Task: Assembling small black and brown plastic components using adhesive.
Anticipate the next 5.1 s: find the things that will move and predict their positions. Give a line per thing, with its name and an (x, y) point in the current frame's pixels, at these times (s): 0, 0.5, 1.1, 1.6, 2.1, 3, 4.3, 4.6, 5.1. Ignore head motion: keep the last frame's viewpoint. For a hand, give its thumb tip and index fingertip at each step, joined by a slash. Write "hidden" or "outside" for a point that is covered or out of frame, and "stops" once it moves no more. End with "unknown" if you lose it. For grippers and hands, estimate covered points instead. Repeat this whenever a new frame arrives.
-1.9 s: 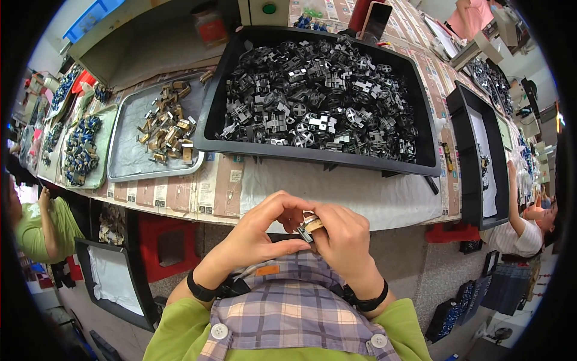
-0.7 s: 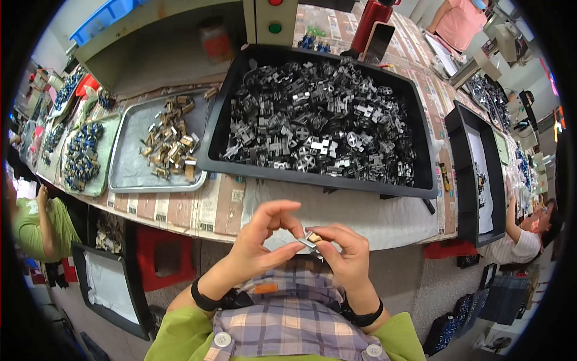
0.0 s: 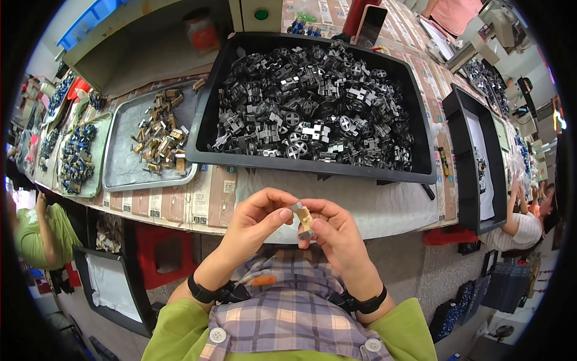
brown and gray plastic component: (304, 220) (295, 210) (283, 205) (296, 212) (292, 213) (295, 212) (287, 205) (286, 203) (277, 204)
white glue bottle: (436, 130) (436, 130) (431, 131) (469, 187) (393, 218) (362, 233) (449, 179) (442, 191) (425, 199)
left hand: (289, 217)/(295, 200) (297, 232)/(291, 191) (279, 222)/(278, 184) (287, 231)/(291, 188) (283, 235)/(287, 191) (287, 234)/(290, 192) (284, 226)/(280, 183) (284, 224)/(277, 180) (272, 226)/(271, 184)
right hand: (313, 221)/(299, 203) (329, 221)/(334, 194) (422, 136)/(429, 131) (458, 188)/(466, 173) (394, 237)/(403, 207) (348, 246)/(373, 219) (444, 181)/(450, 175) (433, 194)/(443, 187) (446, 196)/(461, 188)

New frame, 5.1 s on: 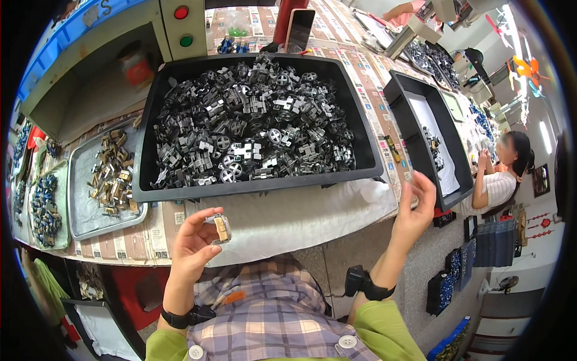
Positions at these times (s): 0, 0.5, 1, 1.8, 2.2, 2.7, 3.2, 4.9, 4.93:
brown and gray plastic component: (221, 228) (213, 233) (238, 242) (237, 235) (236, 235) (242, 235) (243, 237) (248, 231) (247, 231)
black wheeled plastic component: hidden hidden (262, 211) (253, 221) (255, 216) (247, 224) (247, 224) (245, 217) (245, 217)
left hand: (221, 250)/(212, 210) (211, 256)/(203, 213) (231, 268)/(231, 217) (231, 259)/(228, 214) (233, 259)/(228, 213) (245, 254)/(225, 222) (250, 252)/(233, 226) (254, 246)/(226, 222) (254, 246)/(226, 222)
right hand: (395, 183)/(409, 171) (329, 146)/(336, 148) (279, 198)/(283, 194) (259, 230)/(245, 209) (264, 228)/(252, 200) (251, 244)/(255, 203) (250, 244)/(255, 206) (251, 237)/(256, 204) (251, 237)/(256, 203)

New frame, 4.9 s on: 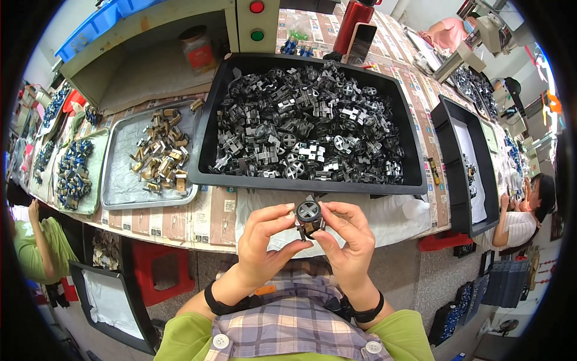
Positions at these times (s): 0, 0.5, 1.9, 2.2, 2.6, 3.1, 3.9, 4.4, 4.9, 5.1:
black wheeled plastic component: (308, 215) (308, 216) (294, 233) (292, 228) (288, 224) (291, 225) (302, 224) (313, 219) (320, 220) (319, 221)
left hand: (308, 243)/(290, 217) (310, 245)/(290, 220) (292, 235)/(297, 217) (289, 232)/(300, 207) (285, 226)/(293, 201) (288, 224)/(296, 205) (296, 228)/(305, 207) (306, 230)/(309, 208) stops
right hand: (311, 234)/(324, 203) (311, 228)/(323, 205) (305, 244)/(310, 221) (304, 239)/(310, 216) (306, 237)/(306, 212) (309, 237)/(307, 213) (314, 238)/(314, 214) (322, 230)/(315, 215) stops

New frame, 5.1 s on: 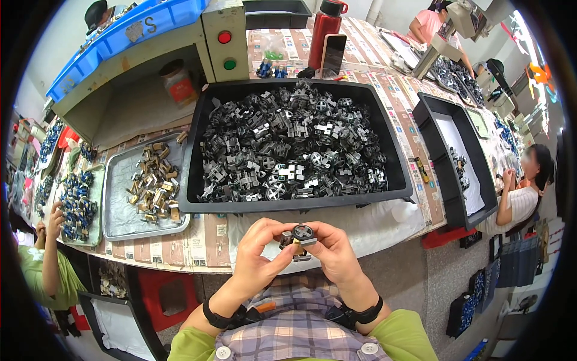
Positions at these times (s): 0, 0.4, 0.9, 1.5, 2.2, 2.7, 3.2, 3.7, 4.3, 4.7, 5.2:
white glue bottle: (403, 211) (403, 211) (403, 211) (403, 211) (403, 211) (412, 211) (344, 234) (378, 195) (311, 256) stops
black wheeled plastic component: (303, 236) (306, 237) (471, 188) hidden hidden hidden hidden hidden hidden hidden hidden
brown and gray plastic component: hidden hidden hidden hidden (132, 195) (231, 245) (296, 239) (273, 231) (280, 235) (280, 241) (280, 248)
left hand: (293, 247)/(294, 227) (294, 247)/(298, 222) (204, 221)/(208, 207) (156, 199)/(154, 193) (136, 201)/(131, 192) (236, 248)/(231, 233) (294, 249)/(297, 228) (274, 240)/(271, 220) (278, 246)/(276, 222) (279, 252)/(280, 227) (283, 268)/(276, 229)
right hand: (306, 242)/(296, 229) (313, 247)/(313, 227) (472, 187)/(477, 189) (455, 208)/(453, 205) (427, 214)/(424, 208) (401, 212)/(409, 206) (334, 239)/(335, 224) (377, 196)/(372, 187) (302, 268)/(299, 251) (300, 273)/(296, 255) (314, 276)/(300, 256)

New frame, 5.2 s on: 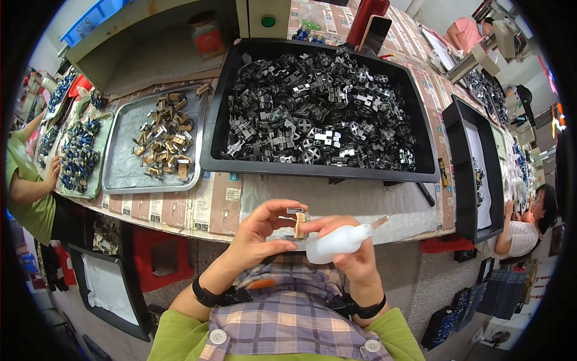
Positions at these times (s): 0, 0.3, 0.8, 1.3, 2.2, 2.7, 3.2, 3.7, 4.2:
white glue bottle: (337, 243) (367, 224) (367, 235) (360, 244) (355, 243) (436, 208) (424, 204) stops
brown and gray plastic component: (299, 224) (291, 216) (288, 214) (288, 215) (286, 214) (276, 209) (280, 206) (277, 210) (307, 231)
left hand: (297, 247)/(296, 201) (291, 240)/(282, 199) (290, 236)/(278, 199) (290, 237)/(278, 200) (290, 235)/(277, 198) (281, 232)/(267, 194) (285, 227)/(272, 190) (281, 234)/(269, 193) (302, 255)/(302, 209)
right hand: (334, 261)/(322, 237) (351, 236)/(360, 210) (347, 250)/(371, 225) (346, 254)/(368, 234) (341, 250)/(361, 232) (431, 210)/(443, 198) (443, 203)/(454, 199) (352, 135)/(354, 121) (345, 212)/(349, 191)

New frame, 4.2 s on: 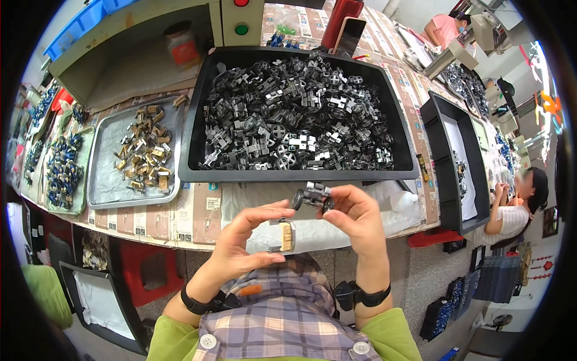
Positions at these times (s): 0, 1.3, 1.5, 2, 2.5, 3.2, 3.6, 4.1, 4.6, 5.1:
brown and gray plastic component: (287, 236) (272, 227) (267, 223) (276, 225) (285, 227) (293, 230) (293, 231) (292, 231) (293, 222) (295, 224)
black wheeled plastic component: (313, 198) (294, 213) (294, 213) (305, 214) (293, 219) (295, 219) (295, 219) (293, 219) (295, 211) (296, 210)
left hand: (284, 260)/(280, 215) (270, 250)/(271, 207) (267, 244)/(267, 203) (273, 248)/(271, 203) (288, 248)/(268, 212) (294, 248)/(275, 218) (295, 250)/(276, 221) (292, 248)/(275, 220) (294, 238)/(280, 217) (297, 236)/(281, 215)
right hand: (323, 215)/(326, 194) (308, 231)/(305, 198) (299, 235)/(300, 195) (308, 235)/(305, 193) (296, 241)/(305, 207) (297, 241)/(307, 213) (296, 241)/(306, 215) (294, 244)/(307, 218) (295, 235)/(308, 211) (299, 223)/(308, 211)

